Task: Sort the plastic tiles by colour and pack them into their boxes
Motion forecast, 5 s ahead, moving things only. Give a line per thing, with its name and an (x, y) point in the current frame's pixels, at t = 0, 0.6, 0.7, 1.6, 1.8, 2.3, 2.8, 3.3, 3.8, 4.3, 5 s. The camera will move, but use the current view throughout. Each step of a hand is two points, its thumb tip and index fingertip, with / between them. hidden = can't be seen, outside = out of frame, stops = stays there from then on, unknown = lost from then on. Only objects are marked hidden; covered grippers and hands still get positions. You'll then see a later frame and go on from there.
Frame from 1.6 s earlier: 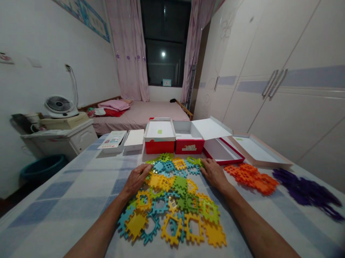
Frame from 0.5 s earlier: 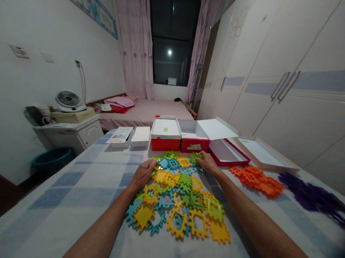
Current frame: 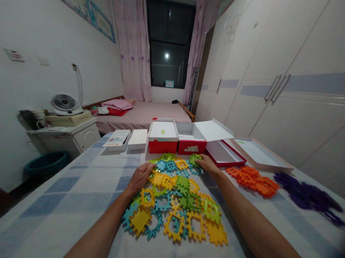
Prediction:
small green tile: (190, 167) (183, 184) (182, 182) (251, 182) (287, 210) hidden hidden hidden hidden hidden hidden
green toothed tile: (188, 170) (182, 186) (180, 185) (249, 183) (285, 211) hidden hidden hidden hidden hidden hidden
solid green square tile: (183, 184) (183, 184) (180, 188) (252, 185) (291, 215) (300, 226) stops
green square tile: hidden hidden hidden (178, 184) (178, 184) (178, 184) (178, 184) (178, 184) (178, 184) (178, 185) (194, 184)

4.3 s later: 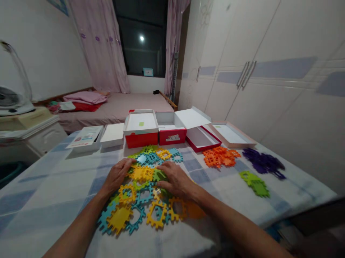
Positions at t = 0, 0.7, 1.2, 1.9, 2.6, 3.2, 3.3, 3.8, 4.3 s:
green square tile: (160, 176) (176, 172) (171, 187) (184, 173) (171, 182) (205, 192) (204, 192) (246, 177) hidden
green toothed square tile: (173, 188) (173, 188) (171, 191) (184, 175) (171, 185) (204, 194) (203, 194) (244, 178) hidden
green frame tile: (194, 192) (194, 192) (194, 192) (194, 192) (169, 190) (201, 196) (201, 196) (243, 179) hidden
right hand: (159, 185)/(156, 172) (174, 172)/(174, 175) (171, 191)/(169, 190) (184, 177)/(181, 177) (173, 185)/(171, 179) (206, 195)/(201, 189) (207, 196)/(203, 192) (250, 175)/(247, 165) (175, 193)/(172, 181)

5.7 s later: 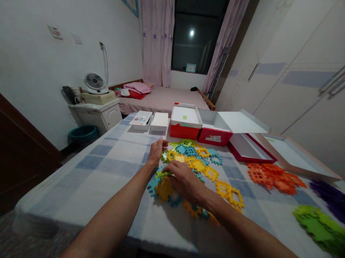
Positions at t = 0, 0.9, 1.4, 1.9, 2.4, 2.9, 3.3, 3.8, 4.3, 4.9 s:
solid lime square tile: (163, 173) (163, 178) (169, 179) (164, 180) (176, 171) (282, 204) (290, 212) stops
bunch of green tiles: hidden hidden hidden hidden hidden hidden hidden (169, 161) (169, 161) (179, 150)
left hand: (162, 136)/(169, 143) (165, 137)/(169, 144) (165, 137)/(169, 144) (165, 137)/(170, 144) (166, 137)/(170, 145) (166, 140)/(169, 145) (170, 141)/(171, 147) (163, 136)/(169, 143) stops
right hand: (171, 176)/(165, 175) (165, 182)/(166, 179) (172, 183)/(175, 180) (168, 184)/(167, 181) (178, 175)/(176, 172) (288, 205)/(275, 188) (293, 206)/(287, 196) (183, 167)/(178, 155) (174, 166)/(177, 162) (183, 149)/(181, 152)

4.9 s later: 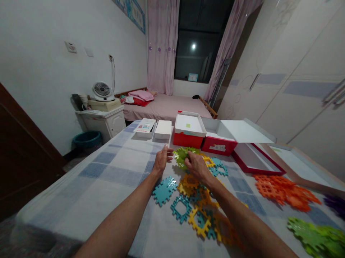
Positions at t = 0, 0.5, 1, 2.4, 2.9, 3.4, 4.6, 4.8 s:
bunch of green tiles: (182, 159) (188, 155) (171, 173) (205, 148) (262, 182) (334, 223) (338, 225) (338, 225)
small lime toothed tile: hidden hidden (192, 154) (192, 154) (192, 154) (192, 154) (200, 152) (221, 157)
left hand: (167, 144)/(174, 152) (170, 146)/(175, 153) (166, 144)/(172, 151) (171, 150)/(173, 152) (171, 152)/(170, 153) (172, 153)/(171, 153) (173, 155)/(174, 155) (174, 156)/(174, 155)
right hand: (187, 158)/(185, 160) (195, 157)/(194, 163) (174, 175)/(175, 173) (200, 153)/(202, 148) unknown

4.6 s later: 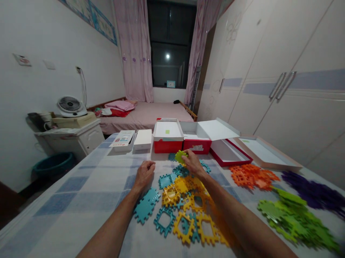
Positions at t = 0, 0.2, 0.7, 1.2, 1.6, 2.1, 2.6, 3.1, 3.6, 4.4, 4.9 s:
small lime toothed tile: (181, 156) (199, 158) (283, 193) (295, 186) hidden hidden hidden hidden hidden hidden hidden
teal frame tile: (204, 169) (204, 169) (204, 169) (204, 169) (204, 169) (204, 168) (203, 167) (203, 166) (208, 166) (215, 158) (176, 167)
small teal square tile: (165, 181) (165, 181) (165, 181) (165, 181) (165, 181) (165, 181) (165, 180) (167, 176) (160, 171) stops
left hand: (155, 165)/(156, 164) (155, 165)/(156, 165) (154, 166)/(154, 165) (154, 166)/(155, 165) (155, 166)/(156, 165) (155, 165)/(156, 165) (169, 179)/(168, 173) (167, 177)/(168, 170) (160, 166)/(159, 162) (160, 166)/(160, 163) (160, 163)/(161, 162)
right hand: (183, 156)/(182, 154) (200, 156)/(197, 156) (286, 191)/(283, 191) (301, 183)/(294, 186) (280, 187)/(277, 186) (199, 172)/(196, 164) (198, 169)/(198, 158) (200, 169)/(205, 162) (209, 169)/(207, 162) (217, 160)/(216, 156) (175, 164)/(173, 160)

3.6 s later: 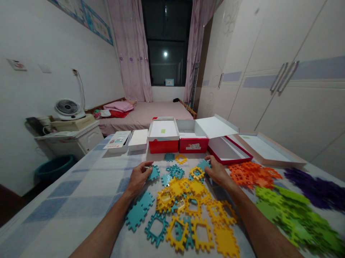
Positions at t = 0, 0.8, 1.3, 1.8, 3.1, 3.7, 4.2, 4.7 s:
teal frame tile: (204, 165) (212, 156) (170, 167) hidden hidden hidden hidden hidden
small yellow frame tile: (197, 173) (197, 173) (197, 173) (198, 165) stops
teal toothed tile: (176, 172) (176, 172) (176, 172) (176, 172) (173, 168) (166, 173) stops
yellow toothed tile: hidden (182, 187) (182, 187) (182, 187) (182, 187) (173, 184) (195, 162) (201, 158)
left hand: (154, 167)/(154, 163) (153, 167)/(154, 164) (154, 164)/(156, 163) (155, 171)/(157, 169) (154, 167)/(156, 169) (161, 175)/(163, 169) (157, 174)/(159, 167) (166, 185)/(170, 177)
right hand: (206, 168)/(204, 160) (214, 158)/(213, 155) (169, 164)/(167, 160) (200, 163)/(198, 160) (175, 172)/(176, 168) (179, 192)/(173, 177) (192, 169)/(190, 156) (181, 192)/(176, 180)

